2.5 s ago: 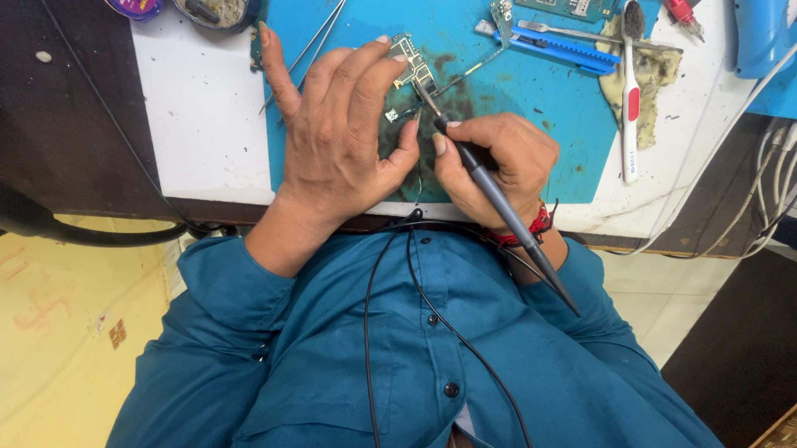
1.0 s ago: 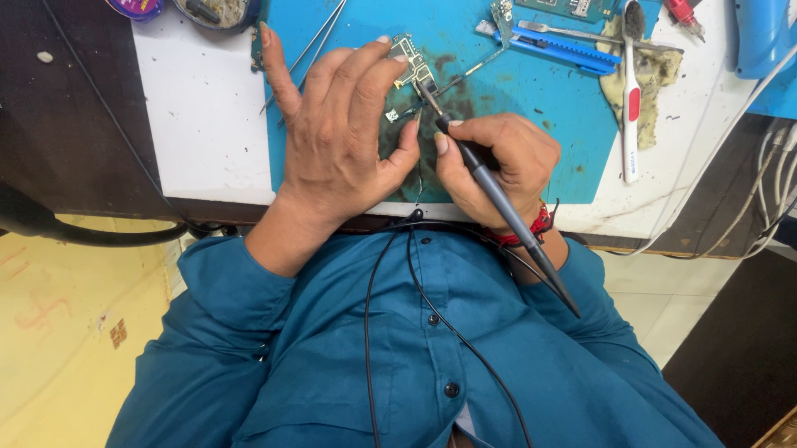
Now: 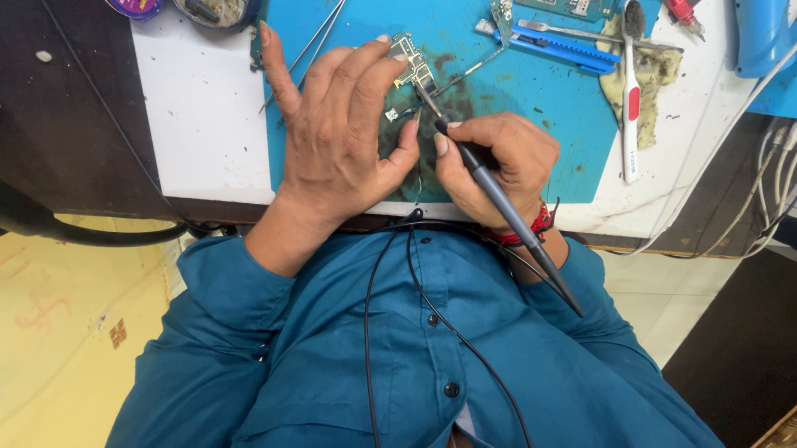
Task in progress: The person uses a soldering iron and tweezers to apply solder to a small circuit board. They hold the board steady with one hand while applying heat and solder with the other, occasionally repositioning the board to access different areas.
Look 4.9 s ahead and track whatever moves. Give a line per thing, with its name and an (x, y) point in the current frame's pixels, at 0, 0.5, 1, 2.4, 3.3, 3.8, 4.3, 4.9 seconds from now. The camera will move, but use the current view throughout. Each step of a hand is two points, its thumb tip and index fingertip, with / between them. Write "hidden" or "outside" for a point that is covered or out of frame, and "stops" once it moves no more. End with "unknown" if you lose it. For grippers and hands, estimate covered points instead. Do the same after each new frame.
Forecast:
grey soldering iron: (483, 175) (483, 175) (484, 173) (578, 135) (519, 169) stops
small circuit board with a long thin arm: (420, 73) (420, 73) (421, 74) (422, 100) (427, 70) stops
blue utility knife: (550, 46) (550, 46) (550, 46) (573, 26) (583, 1) stops
right hand: (440, 138)/(455, 130) (443, 136)/(457, 128) (441, 134)/(455, 125) (559, 79)/(593, 37) (474, 127)/(492, 121) stops

